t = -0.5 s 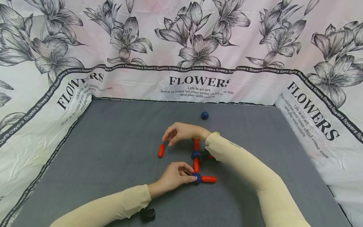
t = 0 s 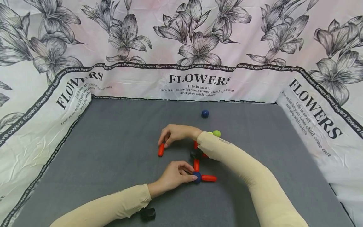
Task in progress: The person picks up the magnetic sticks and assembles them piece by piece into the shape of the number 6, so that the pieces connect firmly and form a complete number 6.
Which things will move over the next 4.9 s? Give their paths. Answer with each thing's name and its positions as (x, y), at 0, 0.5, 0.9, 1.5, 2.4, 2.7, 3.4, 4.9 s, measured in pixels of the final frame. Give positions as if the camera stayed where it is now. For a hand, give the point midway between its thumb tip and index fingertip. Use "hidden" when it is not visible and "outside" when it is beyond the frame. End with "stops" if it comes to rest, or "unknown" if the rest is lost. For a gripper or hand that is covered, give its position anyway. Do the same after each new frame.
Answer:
red magnetic stick: (161, 150) (161, 150) (161, 150) (165, 143) (200, 134) (215, 138) (227, 149) (220, 168)
left hand: (198, 174) (198, 173) (198, 173) (198, 174) (198, 174) (199, 174) (212, 154) (219, 154)
right hand: (165, 145) (165, 147) (166, 148) (168, 142) (201, 137) (216, 140) (228, 147) (222, 166)

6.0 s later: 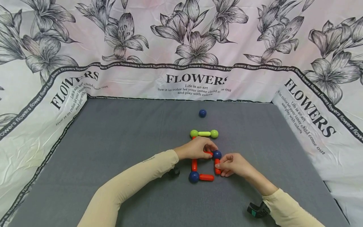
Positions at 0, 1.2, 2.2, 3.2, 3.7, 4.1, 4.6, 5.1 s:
blue magnetic ball: (202, 113) (202, 113) (202, 113) (202, 113) (201, 114) (203, 113) (209, 121) (221, 143)
left hand: (217, 153) (217, 154) (202, 163) (202, 175) (203, 175) (204, 176) stops
right hand: (219, 165) (219, 167) (226, 141) (205, 111) (202, 114) (203, 114) (209, 121) (221, 142)

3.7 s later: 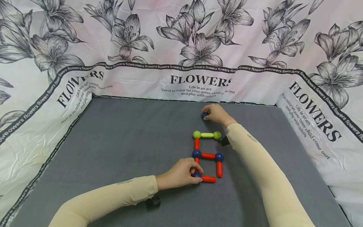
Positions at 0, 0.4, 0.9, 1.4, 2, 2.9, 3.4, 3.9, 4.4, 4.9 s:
blue magnetic ball: (205, 115) (206, 115) (212, 122) (225, 144) (227, 163) (223, 173) (221, 173) (221, 173) (222, 176) (222, 178)
right hand: (205, 115) (206, 115) (213, 123) (225, 143) (226, 162) (223, 172) (221, 172) (221, 172) (221, 175) (221, 176)

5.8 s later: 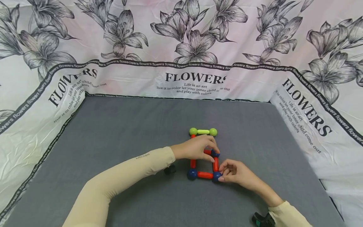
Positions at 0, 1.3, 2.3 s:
red magnetic stick: (216, 165) (216, 165) (214, 157)
blue magnetic ball: (217, 177) (217, 176) (216, 169)
left hand: (218, 157) (219, 157) (198, 128)
right hand: (222, 174) (223, 175) (218, 166)

